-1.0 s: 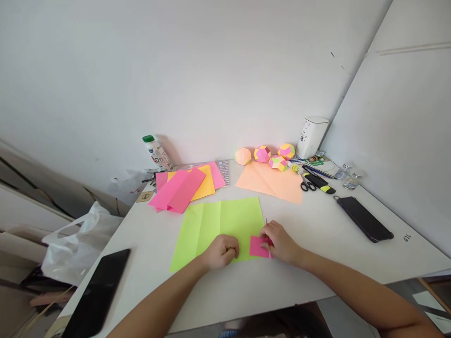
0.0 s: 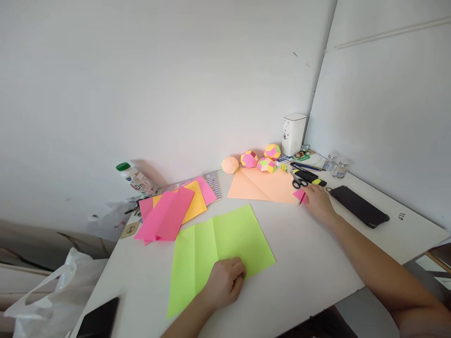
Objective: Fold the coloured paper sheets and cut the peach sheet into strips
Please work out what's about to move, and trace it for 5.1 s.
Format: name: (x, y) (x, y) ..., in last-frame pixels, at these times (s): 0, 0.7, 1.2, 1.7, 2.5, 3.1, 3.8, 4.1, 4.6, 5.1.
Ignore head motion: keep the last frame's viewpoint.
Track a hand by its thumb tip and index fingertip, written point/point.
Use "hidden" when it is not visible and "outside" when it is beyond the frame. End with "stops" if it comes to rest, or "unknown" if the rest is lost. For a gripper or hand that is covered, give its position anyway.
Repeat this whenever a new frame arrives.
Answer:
lime green paper sheet: (215, 249) (215, 249) (227, 246) (252, 217) (253, 225) (253, 220) (248, 218) (246, 219) stops
left hand: (236, 278)/(242, 282) (241, 274)/(246, 279) (248, 280)/(258, 286) (225, 257)/(212, 240) (223, 252)/(233, 258) (259, 277)/(256, 251) stops
right hand: (306, 196)/(300, 190) (273, 216)/(270, 215) (253, 222)/(260, 221) (286, 240)/(284, 247) (262, 254)/(268, 256) (259, 231)/(261, 234) (246, 228)/(244, 229) (250, 225)/(243, 231) (244, 229)/(246, 231) (249, 224)/(240, 229)

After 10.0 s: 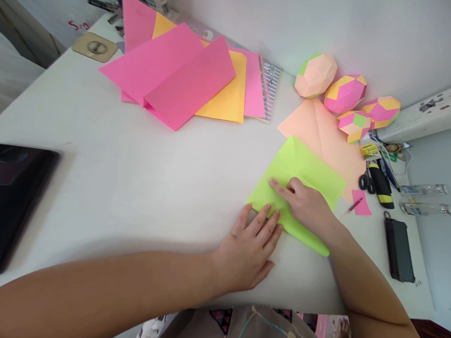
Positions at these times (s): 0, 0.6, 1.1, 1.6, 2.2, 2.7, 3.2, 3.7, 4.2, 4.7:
lime green paper sheet: (297, 188) (297, 188) (298, 190) (306, 194) (305, 199) (274, 207) (281, 218) (277, 214) (276, 211) (282, 213)
right hand: (286, 194)/(271, 181) (289, 195)/(270, 182) (293, 197)/(270, 180) (288, 196)/(270, 183) (283, 196)/(269, 185) (347, 238)/(339, 216) (325, 245)/(318, 231) (319, 241)/(309, 227) (316, 240)/(309, 221) (318, 242)/(331, 228)

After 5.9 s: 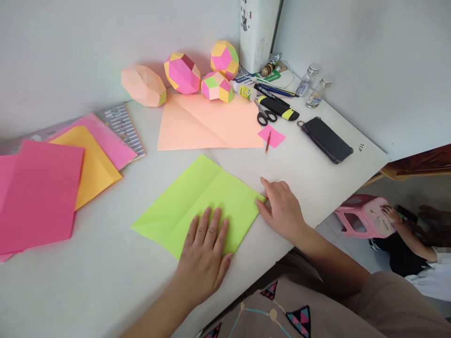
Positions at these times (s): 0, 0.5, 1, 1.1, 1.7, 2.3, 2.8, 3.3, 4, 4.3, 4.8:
lime green paper sheet: (201, 208) (202, 209) (201, 210) (201, 210) (202, 209) (202, 209) (202, 208) (207, 197) (202, 197) (211, 194) (205, 195)
right hand: (259, 199)/(258, 179) (258, 199)/(256, 187) (259, 199)/(258, 182) (260, 198)/(260, 182) (266, 196)/(266, 180) (255, 207)/(262, 183) (252, 212)/(264, 185) (244, 226)/(233, 225) (228, 218)/(219, 196) (265, 197)/(254, 185) (200, 248)/(202, 248)

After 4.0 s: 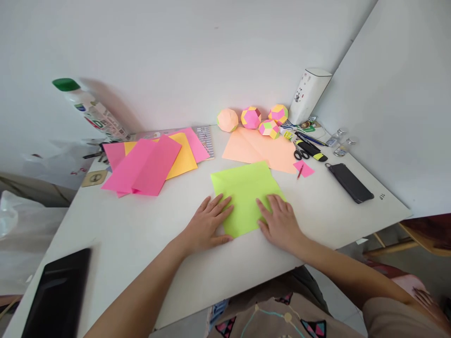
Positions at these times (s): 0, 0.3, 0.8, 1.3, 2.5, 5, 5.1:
lime green paper sheet: (247, 196) (255, 195) (252, 194) (251, 192) (253, 194) (259, 195) (260, 196)
left hand: (233, 239)/(235, 207) (230, 223)/(233, 207) (229, 229)/(232, 207) (230, 230)/(233, 205) (229, 231)/(233, 205) (235, 230)/(237, 204) (234, 232)/(237, 204)
right hand: (261, 218)/(258, 200) (294, 208)/(287, 198) (240, 232)/(238, 234) (242, 230)/(236, 234) (305, 214)/(296, 218) (289, 164)/(284, 172) (284, 162)/(278, 170)

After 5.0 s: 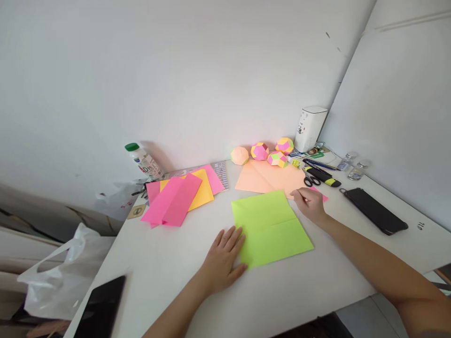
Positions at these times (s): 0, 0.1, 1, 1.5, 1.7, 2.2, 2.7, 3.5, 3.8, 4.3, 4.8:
lime green paper sheet: (269, 226) (270, 227) (267, 225) (263, 221) (263, 227) (263, 226) (263, 218) (265, 214) (263, 214) (261, 212) (260, 212)
left hand: (246, 265)/(248, 236) (246, 267)/(247, 235) (249, 268)/(242, 228) (237, 246)/(245, 235) (238, 248)/(249, 239) (244, 271)/(244, 258) (244, 247)/(244, 249) (272, 277)/(267, 245) (268, 273)/(265, 243) (265, 270)/(259, 240) (267, 272)/(259, 241)
right hand: (294, 194)/(291, 202) (289, 192)/(285, 199) (279, 227)/(286, 224) (287, 249)/(292, 252) (292, 262)/(296, 259) (293, 258)/(298, 253) (274, 241)/(263, 234) (261, 227)/(249, 223) (261, 225)/(249, 224) stops

